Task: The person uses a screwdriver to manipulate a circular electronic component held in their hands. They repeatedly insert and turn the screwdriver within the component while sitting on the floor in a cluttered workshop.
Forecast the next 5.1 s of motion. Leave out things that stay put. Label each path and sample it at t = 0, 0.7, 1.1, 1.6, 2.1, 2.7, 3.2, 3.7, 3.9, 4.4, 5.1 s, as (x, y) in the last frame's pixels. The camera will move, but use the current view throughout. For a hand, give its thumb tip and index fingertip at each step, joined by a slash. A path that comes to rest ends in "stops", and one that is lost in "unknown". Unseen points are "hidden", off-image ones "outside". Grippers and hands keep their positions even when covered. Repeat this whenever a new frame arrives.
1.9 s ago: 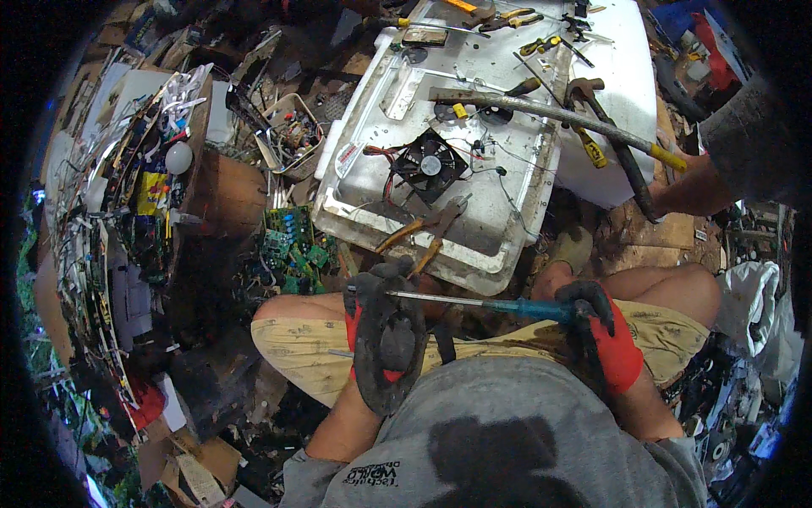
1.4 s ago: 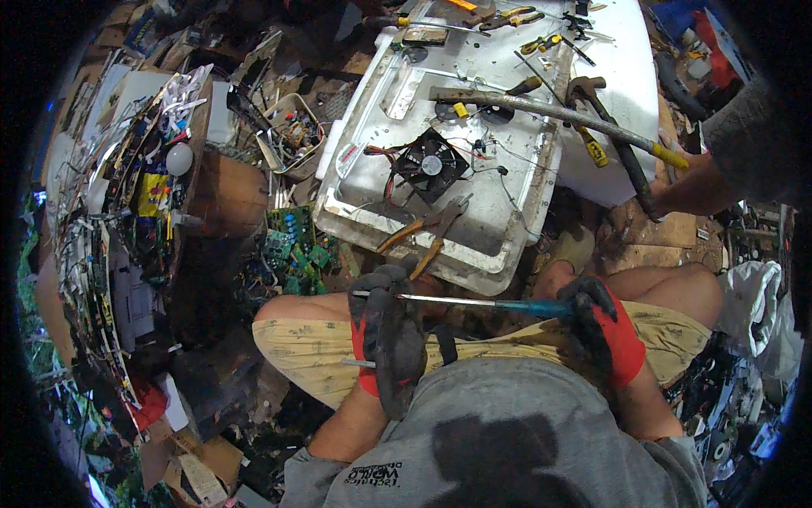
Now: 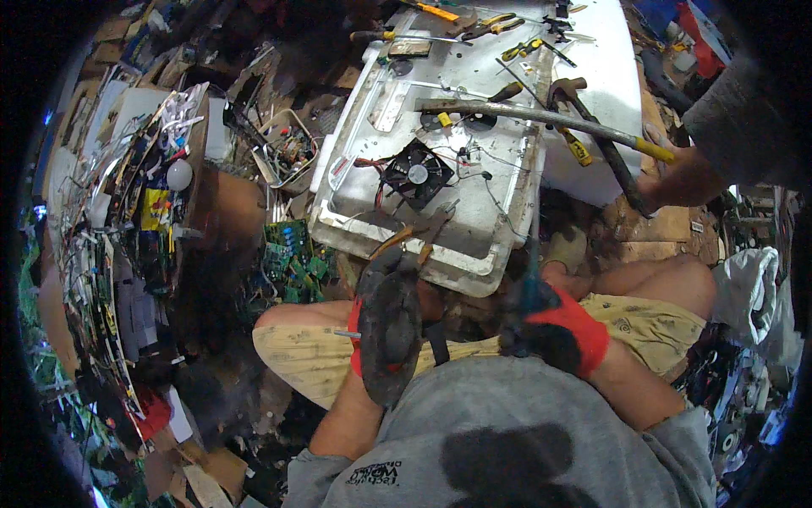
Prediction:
teal-handled screwdriver: (533, 260) (446, 229) (457, 196) (436, 242) (466, 206) (451, 225) (468, 331) (468, 331) (469, 333) (481, 350) (477, 346)
dark metal ring with bolts: (388, 326) (423, 338) (420, 338) (427, 332) (442, 310) (443, 332) (373, 320) (377, 319) (377, 321) (383, 326) (381, 340)
left hand: (382, 286)/(397, 260) (409, 281)/(410, 263) (409, 277)/(407, 258) (411, 273)/(410, 256) (387, 242)/(371, 210) (442, 327)/(438, 289) (418, 314)/(404, 268) (423, 321)/(403, 273) (423, 321)/(403, 273) (373, 317)/(377, 276) (406, 332)/(406, 304)
right hand: (520, 324)/(506, 302) (437, 284)/(432, 276) (448, 252)/(445, 242) (447, 301)/(445, 267) (471, 271)/(470, 250) (459, 278)/(443, 263) (542, 379)/(530, 327) (541, 381)/(529, 334) (538, 381)/(527, 335) (553, 375)/(525, 363) (541, 375)/(530, 340)

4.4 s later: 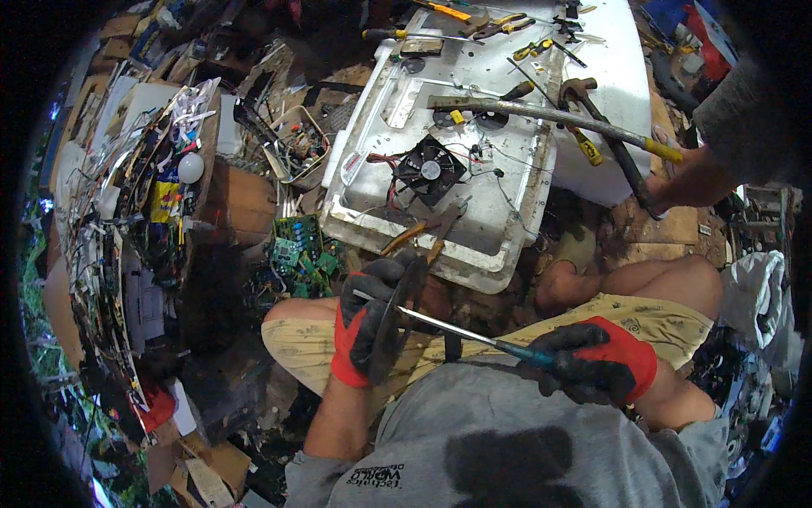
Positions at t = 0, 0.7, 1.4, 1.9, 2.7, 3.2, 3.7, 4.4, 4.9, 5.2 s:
teal-handled screwdriver: (495, 343) (492, 337) hidden hidden (461, 315) (482, 318) (484, 308) (487, 230) (485, 185) (472, 193)
dark metal ring with bolts: (397, 317) (395, 332) (373, 319) (285, 315) (370, 334) (372, 334) (374, 329) (384, 316) (418, 317) (422, 313)
left hand: (388, 308)/(393, 268) (420, 324)/(421, 296) (380, 318)/(360, 292) (282, 292)/(260, 271) (410, 332)/(384, 297) (401, 330)/(392, 303) (396, 331)/(382, 302) (417, 313)/(407, 287) (411, 320)/(402, 293) (414, 317)/(405, 303)
right hand: (566, 369)/(538, 357) (554, 369)/(543, 334) (439, 318)/(439, 301) (337, 290)/(333, 271) (502, 319)/(504, 306) (514, 330)/(507, 302) (516, 322)/(506, 297) (521, 268)/(513, 243) (506, 240)/(499, 205) (504, 252)/(486, 219)

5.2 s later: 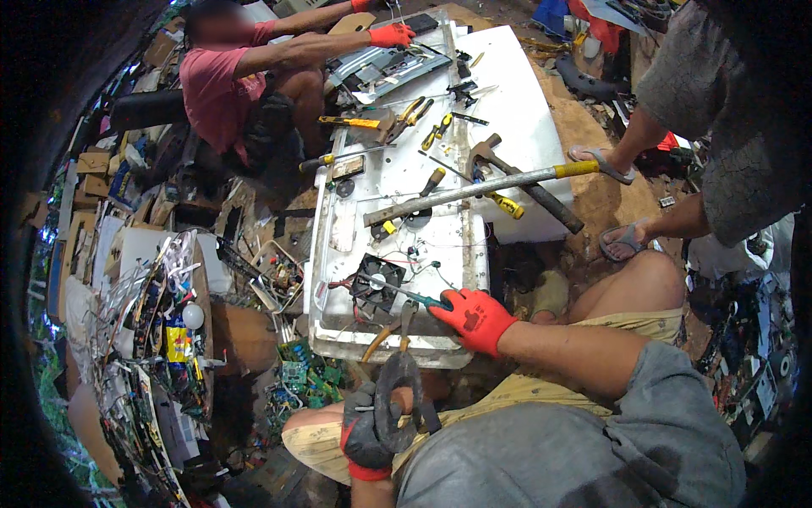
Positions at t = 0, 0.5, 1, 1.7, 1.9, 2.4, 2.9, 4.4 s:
dark metal ring with bolts: (398, 401) (391, 403) (385, 410) (349, 406) (365, 402) (384, 394) (393, 396) (417, 394)
left hand: (392, 406)/(382, 397) (367, 408)/(368, 404) (369, 402)/(368, 389) (388, 395)/(357, 375) (396, 388)/(368, 367) (363, 410)/(349, 387) (386, 393)/(384, 385) (421, 422)/(394, 397)
right hand: (461, 329)/(435, 308) (459, 326)/(450, 297) (462, 398)/(440, 375) (288, 404)/(284, 383) (277, 394)/(274, 373) (410, 361)/(402, 338) (414, 397)/(410, 381) (423, 414)/(409, 389)

